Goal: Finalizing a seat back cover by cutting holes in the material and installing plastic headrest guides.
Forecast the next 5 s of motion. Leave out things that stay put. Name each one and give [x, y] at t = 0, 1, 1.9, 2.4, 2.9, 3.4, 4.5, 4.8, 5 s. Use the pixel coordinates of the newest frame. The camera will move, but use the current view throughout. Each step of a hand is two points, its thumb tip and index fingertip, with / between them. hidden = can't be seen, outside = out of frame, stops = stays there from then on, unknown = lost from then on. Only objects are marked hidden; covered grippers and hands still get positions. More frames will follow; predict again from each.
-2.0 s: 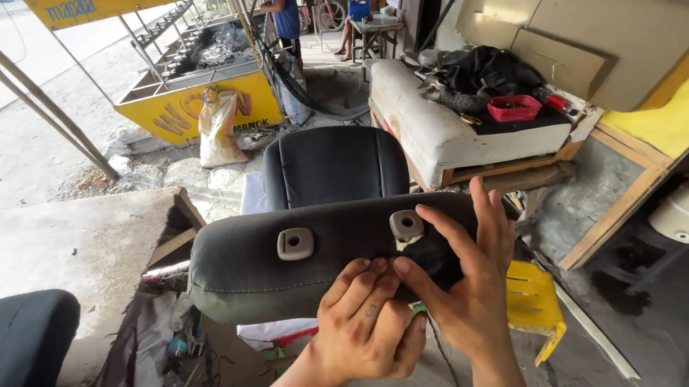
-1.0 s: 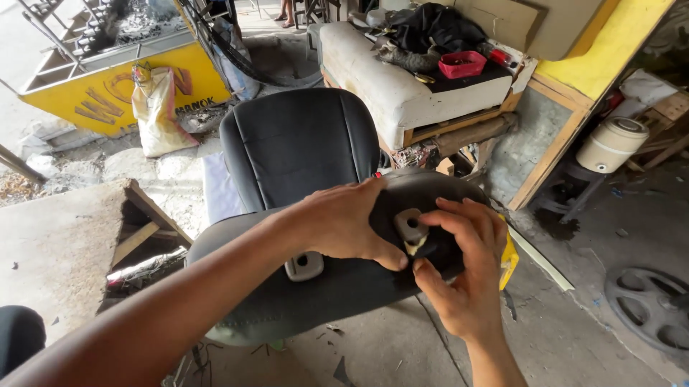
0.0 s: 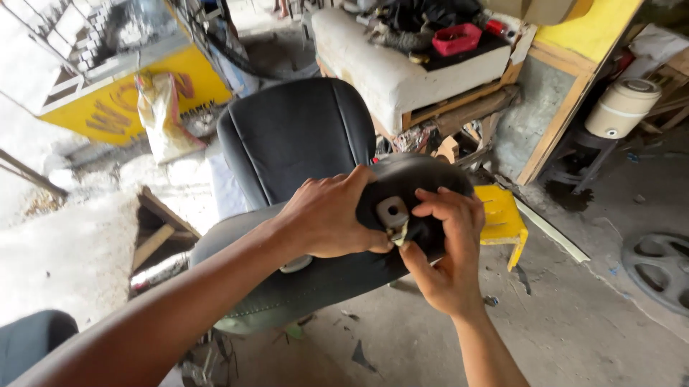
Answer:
black car seat: [318, 220] [324, 185] [342, 193] [338, 182] [348, 181] [345, 195] [307, 138] [312, 157] [313, 185]
left hand: [393, 247]/[372, 183] [416, 217]/[447, 179] [437, 242]/[457, 199] [418, 222]/[454, 194] [427, 231]/[453, 194] [439, 221]/[453, 184] [349, 173]/[330, 144] [353, 202]/[350, 199] [350, 225]/[342, 222]
right hand: [402, 241]/[417, 214] [419, 230]/[431, 210] [395, 257]/[440, 226] [397, 239]/[426, 214] [421, 233]/[452, 223] [407, 237]/[440, 209] [381, 198]/[376, 134] [407, 216]/[387, 184] [428, 237]/[418, 194]

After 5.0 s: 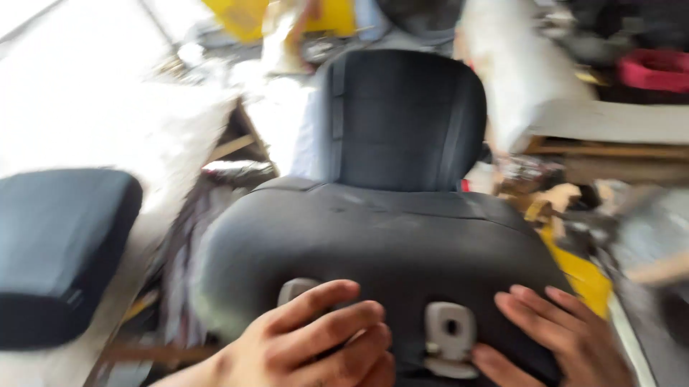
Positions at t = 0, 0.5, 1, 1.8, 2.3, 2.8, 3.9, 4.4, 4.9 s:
black car seat: [382, 231] [364, 234] [352, 236] [398, 247] [433, 261] [418, 271] [397, 273] [387, 270] [389, 254]
large tailor's scissors: hidden outside outside [282, 320] [286, 313] [288, 312] [288, 340] [284, 325] [289, 318]
left hand: [394, 357]/[386, 346] [124, 321]/[120, 324] [88, 98]/[95, 110] [339, 328]/[291, 310] [344, 366]/[303, 334] [351, 375]/[310, 340] outside/[321, 371] [368, 382]/[305, 367] [385, 361]/[327, 352]

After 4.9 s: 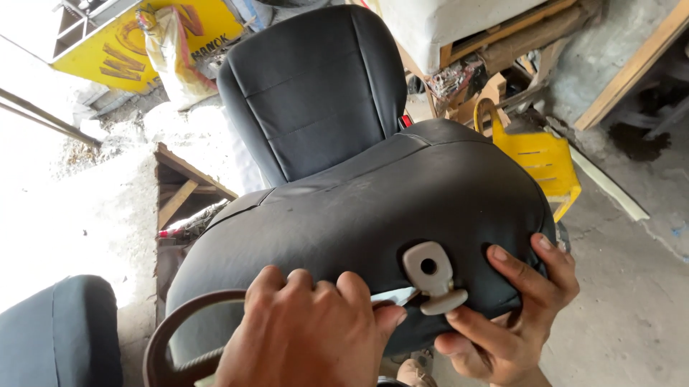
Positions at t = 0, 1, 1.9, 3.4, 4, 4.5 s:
black car seat: [350, 204] [347, 210] [326, 208] [369, 178] [370, 175] [331, 222]
large tailor's scissors: [291, 320] [283, 316] [257, 313] [344, 282] [333, 251] outside
left hand: [400, 306]/[341, 330] [410, 296]/[375, 310] [373, 329]/[299, 323] [418, 316]/[387, 252] [388, 273]/[369, 227] outside/[97, 366]
right hand: [449, 349]/[453, 314] [451, 326]/[475, 279] [413, 229]/[380, 180] [437, 289]/[414, 239] [483, 354]/[446, 258] [484, 287]/[468, 217]

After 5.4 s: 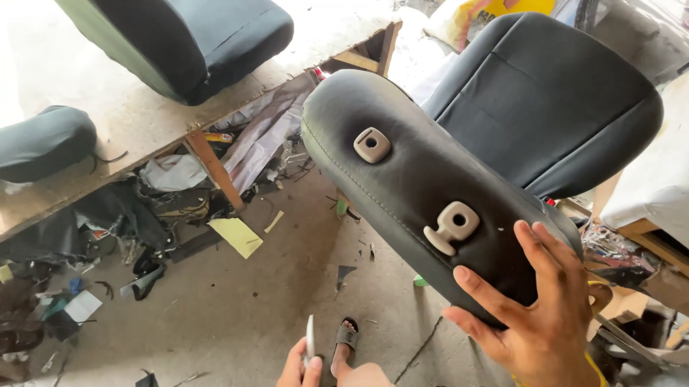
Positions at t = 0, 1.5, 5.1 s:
black car seat: [474, 172] [450, 171] [557, 94]
large tailor's scissors: [310, 346] [435, 362] hidden
left hand: [318, 356]/[314, 340] [437, 313]/[423, 289] unknown
right hand: [446, 311]/[463, 270] [432, 326]/[442, 293] outside

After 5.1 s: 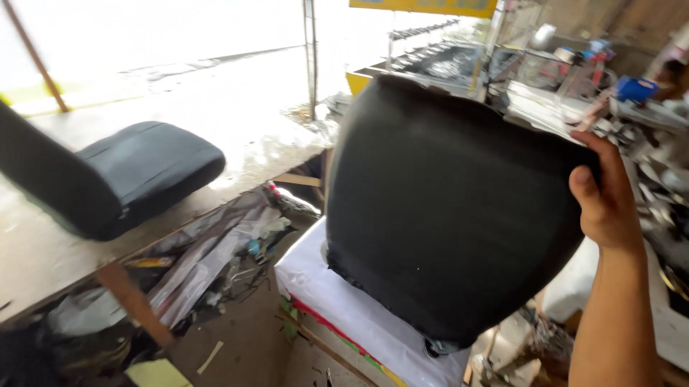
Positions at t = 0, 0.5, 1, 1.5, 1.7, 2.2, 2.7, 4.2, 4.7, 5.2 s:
large tailor's scissors: hidden hidden hidden [361, 242] [443, 192] [512, 162] [523, 157] hidden hidden [308, 284]
right hand: [582, 168]/[578, 133] [593, 162]/[600, 154] unknown

